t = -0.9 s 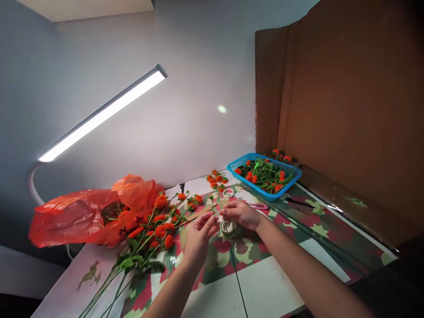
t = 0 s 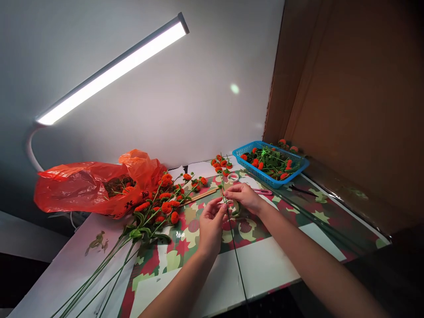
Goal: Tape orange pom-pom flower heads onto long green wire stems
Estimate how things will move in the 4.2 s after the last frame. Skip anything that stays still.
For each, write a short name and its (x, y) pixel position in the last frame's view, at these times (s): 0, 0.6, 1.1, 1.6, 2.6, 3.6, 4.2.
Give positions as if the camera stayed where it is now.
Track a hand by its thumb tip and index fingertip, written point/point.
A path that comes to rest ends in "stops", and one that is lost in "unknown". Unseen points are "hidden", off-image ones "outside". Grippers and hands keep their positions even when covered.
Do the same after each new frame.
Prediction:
left hand: (226, 205)/(223, 198) (227, 205)/(223, 197) (223, 204)/(220, 201) (225, 204)/(223, 201) (227, 208)/(226, 208) stops

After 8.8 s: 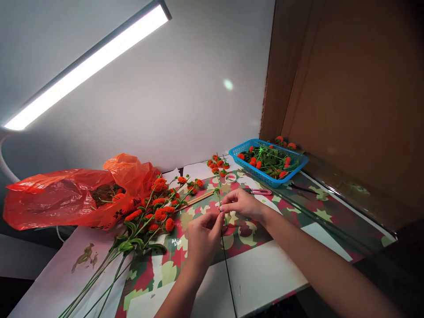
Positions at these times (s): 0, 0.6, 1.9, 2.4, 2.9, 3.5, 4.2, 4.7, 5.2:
roll of green floral tape: (221, 224) (217, 230) (216, 232) (215, 229) stops
small green leaf sprig: (217, 193) (218, 193) (213, 200) (211, 202) (211, 201) (213, 200) (211, 203) stops
left hand: (226, 215)/(226, 223) (220, 211)/(220, 207) (216, 205)/(220, 201) (216, 205)/(214, 212) (214, 205)/(211, 206) (216, 204)/(216, 203) (211, 203)/(209, 207) stops
right hand: (219, 210)/(221, 211) (223, 215)/(223, 216) (220, 220)/(219, 223) (219, 221)/(222, 224) (219, 220)/(220, 223) (219, 221)/(219, 223) (216, 221)/(220, 224) stops

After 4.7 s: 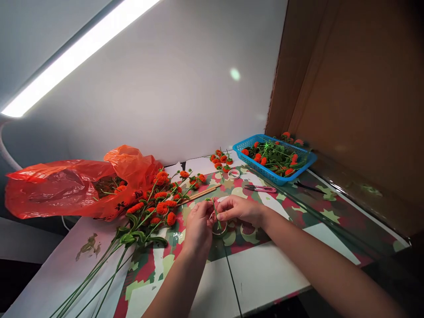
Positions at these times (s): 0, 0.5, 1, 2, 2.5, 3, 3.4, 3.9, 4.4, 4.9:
long green wire stem with orange flowers: (221, 231) (221, 230) (221, 231) (224, 230) (228, 233) (232, 227) (230, 233) (230, 234) (230, 236) (232, 237)
pink thread snips: (260, 188) (260, 188) (260, 188) (260, 188) (260, 188) (246, 174) (190, 193) (197, 216) (206, 210) (207, 210)
small green leaf sprig: (211, 201) (210, 200) (211, 200) (213, 197) (217, 196) (222, 191) (220, 193) stops
left hand: (213, 202)/(210, 205) (215, 201)/(211, 205) (215, 201)/(201, 208) (215, 206)/(211, 203) (227, 194)/(231, 187) (243, 177)/(242, 182) (197, 196)/(192, 191) (197, 214)/(196, 215) (201, 217)/(200, 210) (208, 216)/(206, 205)
right hand: (217, 219)/(220, 223) (218, 219)/(219, 222) (218, 219)/(223, 222) (220, 217)/(221, 219) (224, 217)/(224, 219) (230, 214)/(227, 215) stops

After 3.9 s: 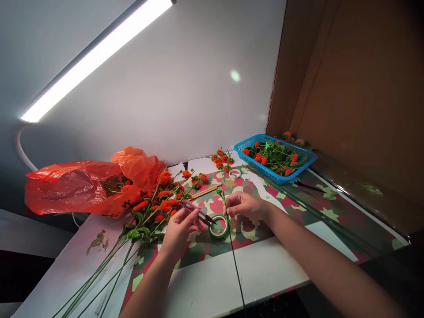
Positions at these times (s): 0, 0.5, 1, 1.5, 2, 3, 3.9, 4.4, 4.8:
pink thread snips: (198, 213) (207, 208) (208, 208) (207, 205) (207, 203) (206, 202) (197, 196) (224, 190) (223, 190)
left hand: (199, 212)/(198, 213) (202, 214)/(201, 208) (209, 214)/(207, 203) (209, 212)/(207, 202) (207, 211)/(206, 201) (205, 210)/(205, 202) (197, 201)/(196, 194) (219, 196)/(224, 192) (223, 205)/(227, 210)

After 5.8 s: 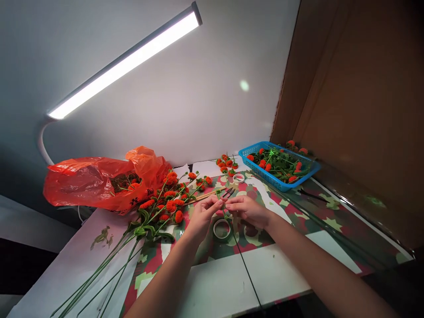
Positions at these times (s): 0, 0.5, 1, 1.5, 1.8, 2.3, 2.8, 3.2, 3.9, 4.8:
left hand: (223, 202)/(220, 210) (223, 202)/(224, 207) (221, 199)/(222, 203) (220, 198)/(224, 199) (224, 201)/(225, 203) (220, 201)/(224, 200) (219, 199)/(222, 199) (219, 200)/(223, 200) (221, 203)/(223, 205) (220, 204)/(227, 203)

